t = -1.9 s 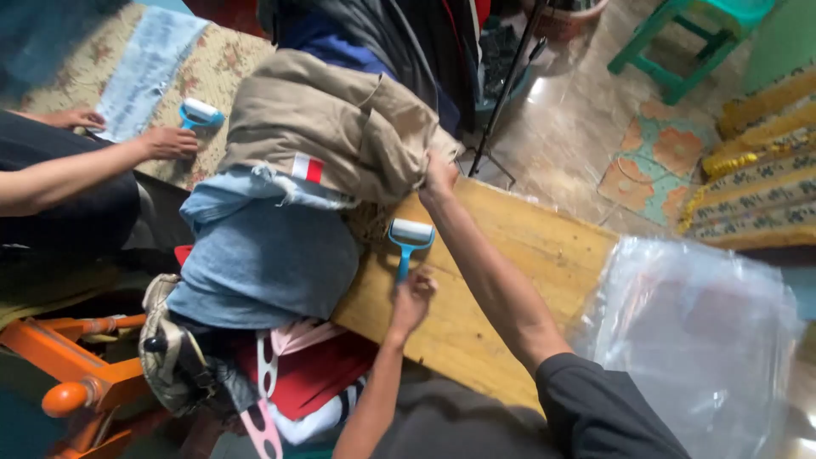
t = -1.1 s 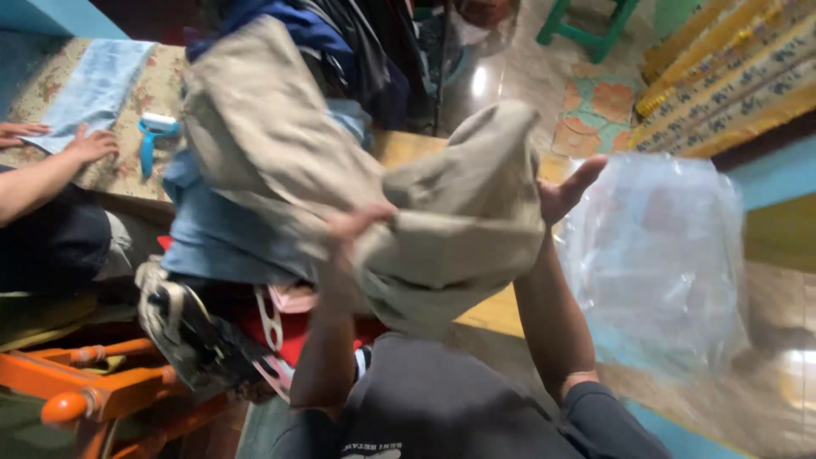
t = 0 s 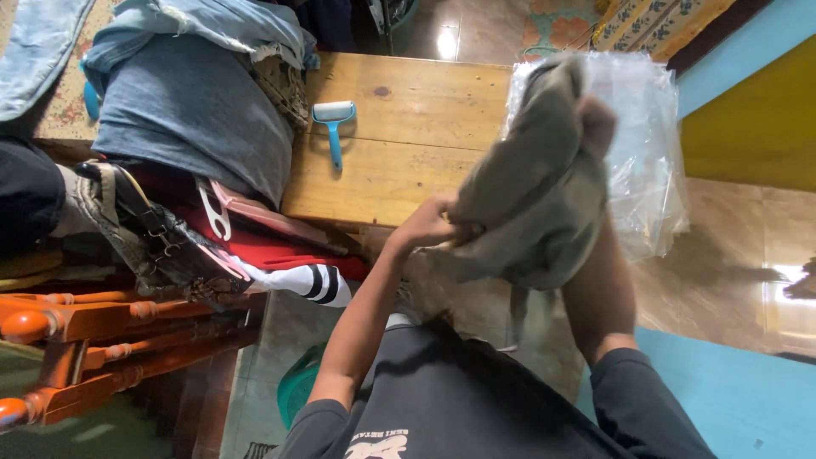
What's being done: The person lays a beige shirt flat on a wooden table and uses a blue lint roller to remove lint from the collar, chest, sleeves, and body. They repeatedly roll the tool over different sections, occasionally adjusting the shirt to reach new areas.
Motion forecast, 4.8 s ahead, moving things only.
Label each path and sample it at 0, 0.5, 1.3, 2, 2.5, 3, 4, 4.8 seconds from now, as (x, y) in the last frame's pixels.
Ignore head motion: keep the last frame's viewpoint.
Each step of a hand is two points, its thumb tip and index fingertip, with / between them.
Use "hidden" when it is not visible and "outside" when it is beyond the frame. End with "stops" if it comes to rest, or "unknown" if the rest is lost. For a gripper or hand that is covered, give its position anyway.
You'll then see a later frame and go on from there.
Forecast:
beige button-up shirt: (533, 191) (453, 141) (412, 161) (435, 130) (425, 133) (423, 149) (427, 157) (434, 144)
left hand: (469, 236)/(474, 221) (449, 155)/(416, 68) (363, 86)/(376, 114) (398, 43)/(397, 45) (409, 86)/(390, 77) (373, 106)/(378, 99) (399, 75)/(393, 90) (418, 59)/(408, 56)
right hand: (562, 95)/(554, 86) (477, 86)/(464, 68) (457, 161)/(465, 170) (475, 66)/(469, 79) (420, 62)/(434, 78) (438, 92)/(441, 92) (456, 101)/(448, 103) (448, 73)/(458, 69)

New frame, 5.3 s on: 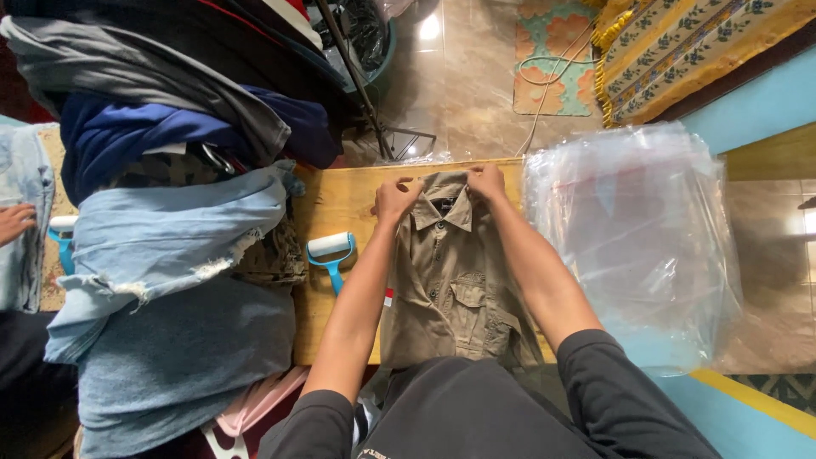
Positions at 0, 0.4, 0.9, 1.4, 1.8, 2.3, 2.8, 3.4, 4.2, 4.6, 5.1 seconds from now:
beige button-up shirt: (449, 280) (446, 292) (448, 293) (444, 292) (446, 283) (448, 292) (427, 312) (429, 310) (431, 309) (436, 302) (450, 325)
blue lint roller: (331, 258) (331, 258) (331, 258) (331, 258) (331, 258) (331, 258) (331, 258) (375, 214) (600, 238) (611, 240) (611, 240)
left hand: (420, 183)/(412, 179) (406, 209)/(404, 208) (425, 189)/(412, 193) (408, 185)/(407, 184) (429, 281)/(411, 255) (398, 301)/(389, 286) (349, 297)/(319, 288) (382, 254)/(375, 242) (384, 328)/(350, 295) (362, 338)/(357, 319) (333, 321)/(331, 326)
right hand: (470, 173)/(467, 169) (419, 191)/(423, 194) (416, 216)/(415, 199) (422, 222)/(419, 214) (453, 234)/(464, 209) (473, 250)/(495, 224) (476, 259)/(476, 240) (440, 223)/(443, 219) (598, 241)/(617, 247) (476, 270)/(484, 262) (495, 260)/(494, 251)

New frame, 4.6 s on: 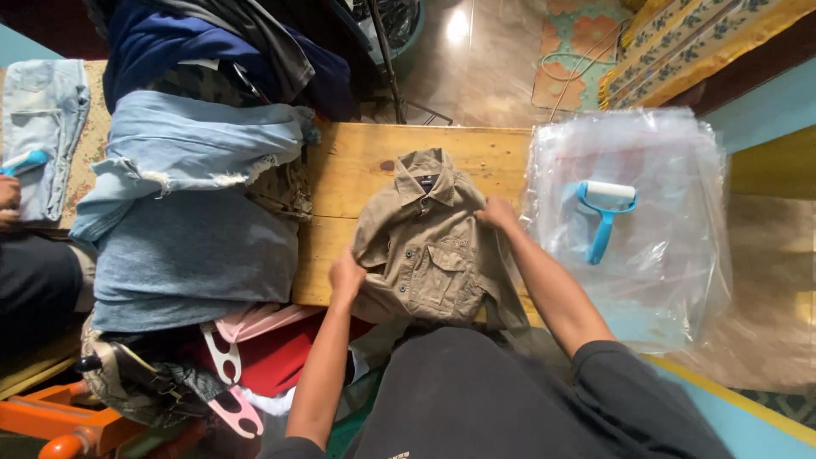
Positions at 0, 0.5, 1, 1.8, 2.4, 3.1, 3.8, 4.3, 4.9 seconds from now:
beige button-up shirt: (431, 245) (440, 261) (443, 269) (428, 228) (434, 241) (427, 226) stops
left hand: (355, 269)/(353, 252) (330, 246)/(328, 253) (405, 235)/(375, 219) (360, 170)/(347, 160) (374, 205)/(378, 200) (343, 154)/(329, 154) (351, 168)/(329, 145) (403, 198)/(385, 173) (407, 124)/(406, 120)
right hand: (473, 219)/(482, 213) (491, 200)/(492, 195) (472, 234)/(478, 236) (497, 164)/(506, 160) (499, 198)/(508, 203) (501, 180)/(508, 184) (516, 165)/(531, 157) (472, 198)/(482, 166) (455, 123)/(455, 118)

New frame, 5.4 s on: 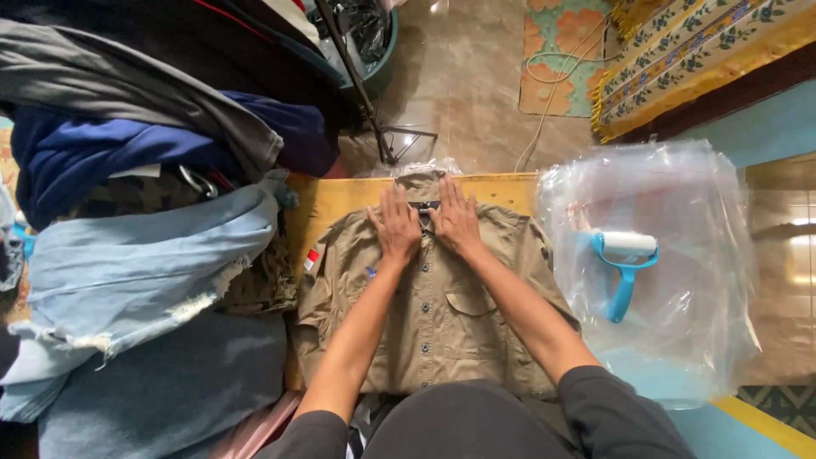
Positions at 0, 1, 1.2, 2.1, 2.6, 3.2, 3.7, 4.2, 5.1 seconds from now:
blue lint roller: (627, 259) (627, 259) (627, 259) (627, 259) (627, 259) (636, 251) (631, 257) (415, 269) (471, 256)
left hand: (413, 210)/(404, 185) (454, 172)/(459, 164) (449, 171)/(453, 174) (431, 248)/(410, 219) (391, 276)/(367, 252) (398, 301)/(387, 285) (445, 312)/(432, 302) (413, 301)/(412, 285) (464, 265)/(454, 253)
right hand: (427, 208)/(438, 179) (438, 199)/(461, 190) (443, 210)/(449, 214) (440, 240)/(448, 210) (486, 272)/(510, 240) (610, 246)/(627, 241) (620, 274)/(638, 284) (454, 291)/(451, 284) (489, 309)/(508, 248)

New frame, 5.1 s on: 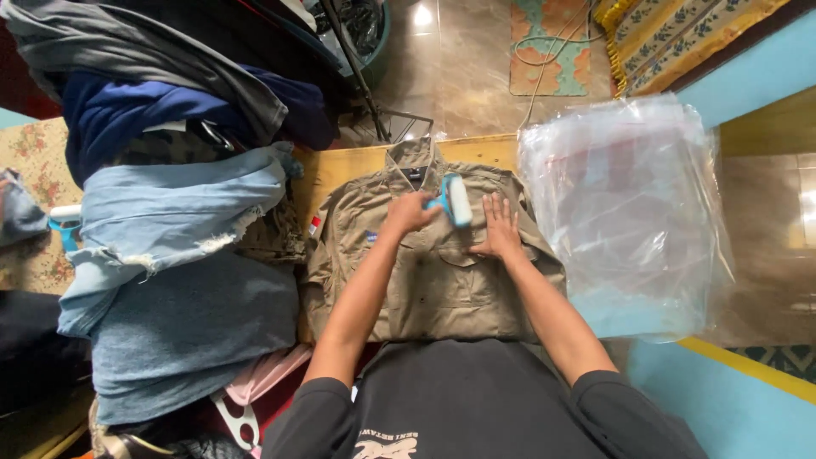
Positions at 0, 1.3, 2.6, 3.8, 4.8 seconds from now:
blue lint roller: (450, 201) (388, 226) (431, 232) (416, 160) (388, 101)
left hand: (442, 205)/(435, 198) (379, 238)/(376, 232) (421, 245)/(417, 233) (422, 151)/(410, 136) (376, 106)/(369, 122)
right hand: (471, 252)/(484, 195) (472, 267)/(488, 199) (474, 264)/(493, 195) (416, 211)/(425, 181) (415, 203)/(418, 184)

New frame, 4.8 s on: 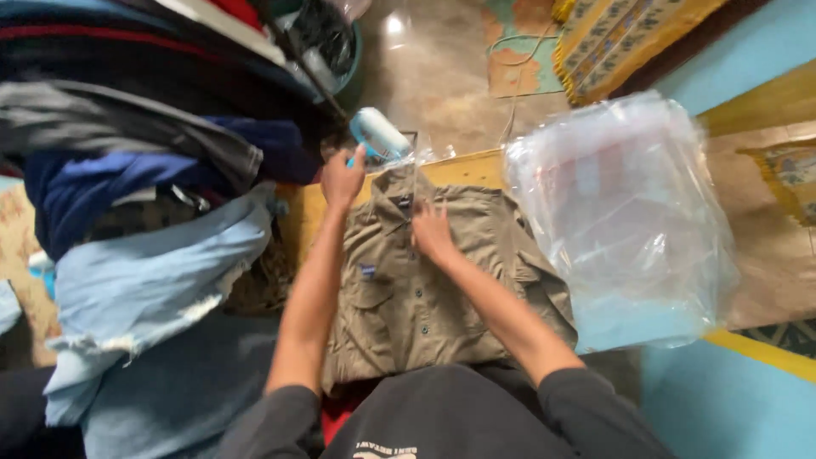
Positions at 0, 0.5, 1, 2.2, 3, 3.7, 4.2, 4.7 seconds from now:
beige button-up shirt: (433, 283) (433, 283) (433, 283) (433, 283) (422, 272) stops
blue lint roller: (375, 139) (382, 222) (391, 226) (376, 235) (374, 280) (373, 287) stops
left hand: (363, 148)/(357, 163) (386, 239)/(379, 241) (391, 245)/(383, 247) (381, 259)/(375, 257) (374, 298)/(372, 300) (449, 259)/(446, 259) stops
right hand: (415, 237)/(415, 216) (401, 191)/(375, 180) (404, 182)/(374, 173) (458, 252)/(465, 209) (451, 258)/(444, 252) (452, 248)/(451, 242) (456, 256)/(451, 255) (457, 254)/(451, 253)

